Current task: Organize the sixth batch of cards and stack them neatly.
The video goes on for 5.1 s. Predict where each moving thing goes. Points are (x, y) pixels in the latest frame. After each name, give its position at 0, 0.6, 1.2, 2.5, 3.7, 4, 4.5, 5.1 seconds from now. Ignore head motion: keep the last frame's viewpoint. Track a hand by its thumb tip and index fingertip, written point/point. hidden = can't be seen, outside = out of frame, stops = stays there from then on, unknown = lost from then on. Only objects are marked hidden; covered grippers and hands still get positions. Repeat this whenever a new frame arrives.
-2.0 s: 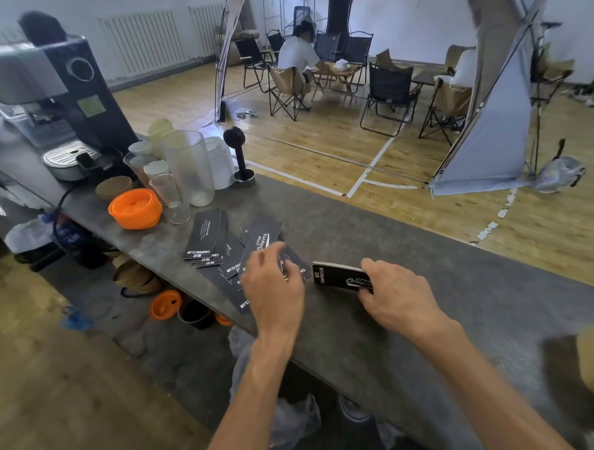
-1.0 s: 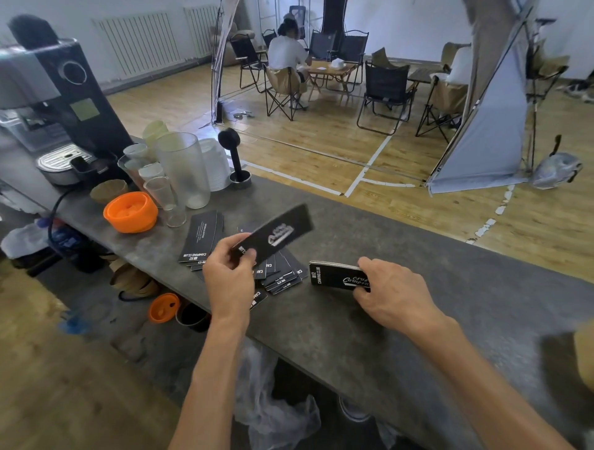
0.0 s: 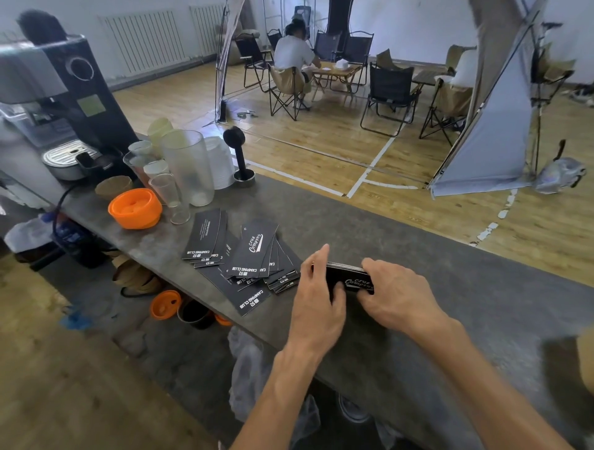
stack of black cards: (347, 278) (344, 276) (347, 276) (344, 271) (348, 276) (350, 284) (422, 351) outside
black printed card: (254, 249) (258, 243) (297, 257) hidden hidden hidden hidden hidden
left hand: (337, 281)/(329, 244) (265, 259)/(242, 246) (267, 259)/(268, 242) (268, 264)/(233, 265) (332, 288)/(342, 250) (332, 302)/(348, 258) (376, 358)/(413, 310) outside
right hand: (356, 282)/(362, 276) (362, 278)/(366, 273) (360, 278)/(365, 272) (355, 274)/(363, 265) (359, 279)/(367, 275) (362, 288)/(369, 282) (425, 363)/(446, 344) outside

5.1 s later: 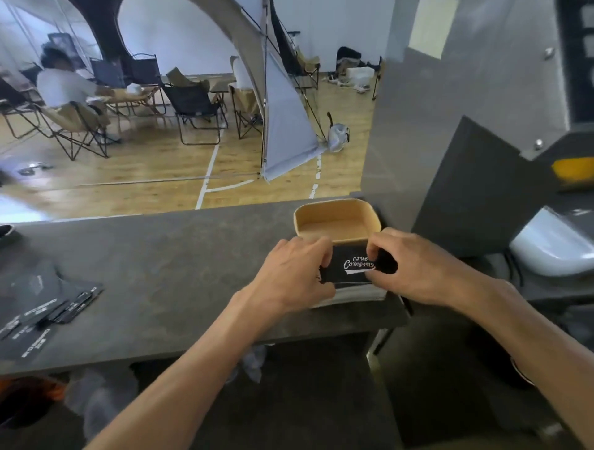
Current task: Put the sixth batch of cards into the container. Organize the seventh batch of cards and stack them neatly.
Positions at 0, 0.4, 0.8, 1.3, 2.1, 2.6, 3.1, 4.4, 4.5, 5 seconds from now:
stack of black cards: hidden hidden hidden hidden hidden hidden hidden outside outside (135, 262)
left hand: (332, 283)/(323, 262) (331, 290)/(324, 271) (325, 293)/(324, 270) (324, 299)/(325, 272) (329, 293)/(333, 268) (246, 273)/(234, 263) outside outside outside (67, 289)/(50, 270)
right hand: (362, 272)/(370, 260) (362, 292)/(356, 267) (365, 293)/(356, 265) (365, 297)/(356, 267) (356, 304)/(347, 268) (250, 280)/(253, 263) (31, 307)/(46, 297) outside outside (156, 257)/(154, 258)

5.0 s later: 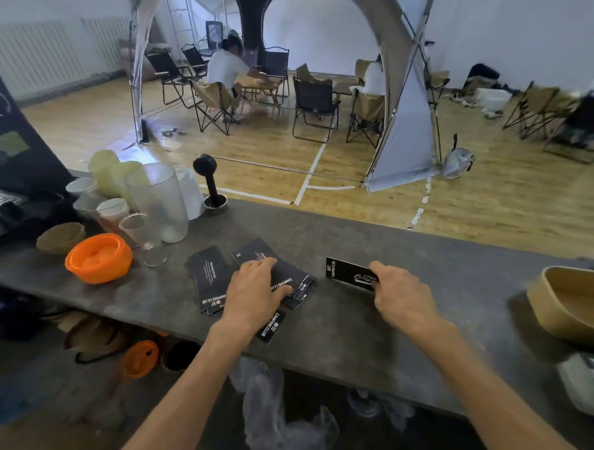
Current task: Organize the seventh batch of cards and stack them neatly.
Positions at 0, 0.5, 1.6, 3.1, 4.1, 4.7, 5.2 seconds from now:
stack of black cards: (353, 275) (354, 274) (363, 280) (367, 283) (370, 276) stops
black printed card: (281, 275) (280, 254) hidden hidden hidden hidden hidden
black printed card: hidden hidden hidden hidden hidden (275, 262) (282, 275)
left hand: (292, 283)/(275, 258) (241, 240)/(253, 239) (325, 281)/(318, 251) (348, 279)/(351, 256) (314, 274)/(294, 247) (310, 281)/(316, 277) (298, 309)/(288, 286)
right hand: (378, 278)/(374, 277) (376, 276)/(377, 279) (377, 279)/(382, 278) (383, 287)/(381, 281) (384, 279)/(387, 276) stops

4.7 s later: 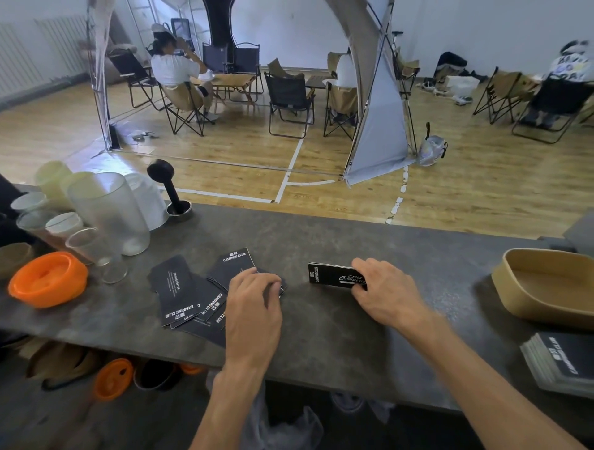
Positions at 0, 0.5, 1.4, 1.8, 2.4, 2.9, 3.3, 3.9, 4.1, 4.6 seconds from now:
black printed card: (237, 268) (248, 280) (258, 258) (297, 267) (313, 267) hidden hidden hidden hidden hidden
black printed card: hidden hidden hidden hidden hidden (247, 284) (255, 284) (252, 259) (290, 269) hidden
left hand: (274, 284)/(280, 280) (266, 314)/(255, 291) (241, 275)/(247, 264) (311, 297)/(312, 278) (304, 290)/(310, 265) (327, 294)/(333, 271) (274, 300)/(256, 271) (219, 265)/(230, 255) (256, 266)/(268, 260) (324, 282)/(323, 243)

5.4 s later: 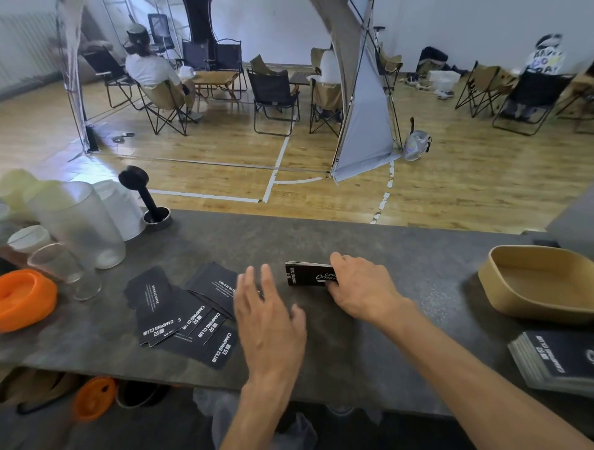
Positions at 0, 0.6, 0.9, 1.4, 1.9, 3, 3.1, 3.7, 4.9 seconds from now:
stack of black cards: (313, 275) (314, 274) (323, 274) (316, 276) (314, 271) (325, 272) (308, 271) (317, 273) outside
black printed card: (221, 285) (235, 285) (283, 278) hidden hidden hidden hidden hidden hidden
black printed card: hidden hidden hidden (228, 288) (228, 288) (291, 270) (302, 273) hidden hidden
left hand: (294, 308)/(263, 269) (245, 305)/(253, 301) (242, 268)/(253, 267) (297, 291)/(283, 252) (300, 293)/(282, 251) (245, 269)/(251, 263) (264, 273)/(267, 267) (303, 292)/(300, 249) outside/(577, 339)
right hand: (327, 273)/(333, 266) (326, 273)/(337, 268) (325, 282)/(336, 269) (329, 277)/(336, 270) (327, 273)/(331, 263) (324, 284)/(332, 268) (321, 274)/(333, 266) (332, 272)/(332, 263) outside

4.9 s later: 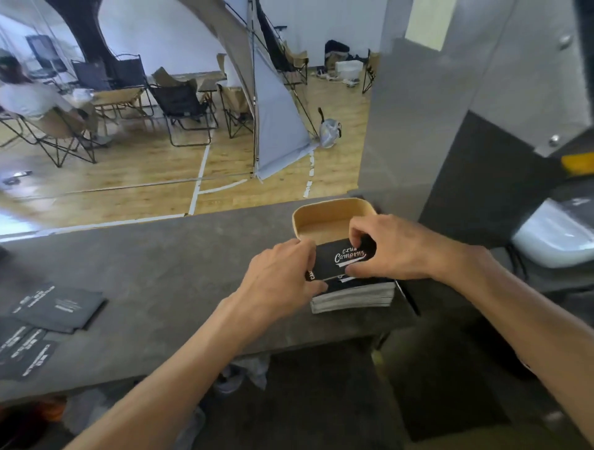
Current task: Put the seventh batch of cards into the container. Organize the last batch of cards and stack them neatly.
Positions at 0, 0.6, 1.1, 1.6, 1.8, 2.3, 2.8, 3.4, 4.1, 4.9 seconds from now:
stack of black cards: (340, 259) (352, 273) (340, 273) (312, 275) hidden hidden hidden hidden hidden hidden
stack of black cards: hidden hidden hidden hidden (74, 307) (71, 300) (127, 261) (135, 263) (133, 263) (131, 254)
black printed card: hidden hidden hidden hidden hidden hidden hidden (66, 307) (89, 299) hidden
left hand: (327, 280)/(309, 263) (329, 297)/(325, 274) (339, 296)/(323, 270) (100, 311)/(83, 302) (78, 321)/(63, 297) (59, 312)/(57, 288) (95, 259)/(99, 246) (74, 322)/(78, 294) (72, 304)/(84, 301) (119, 259)/(117, 237)
right hand: (343, 271)/(354, 248) (364, 292)/(354, 266) (341, 291)/(341, 265) (105, 306)/(116, 293) (63, 322)/(76, 298) (83, 292)/(89, 291) (149, 255)/(149, 254) (151, 261)/(150, 259) (150, 263)/(148, 260) (134, 255)/(136, 253)

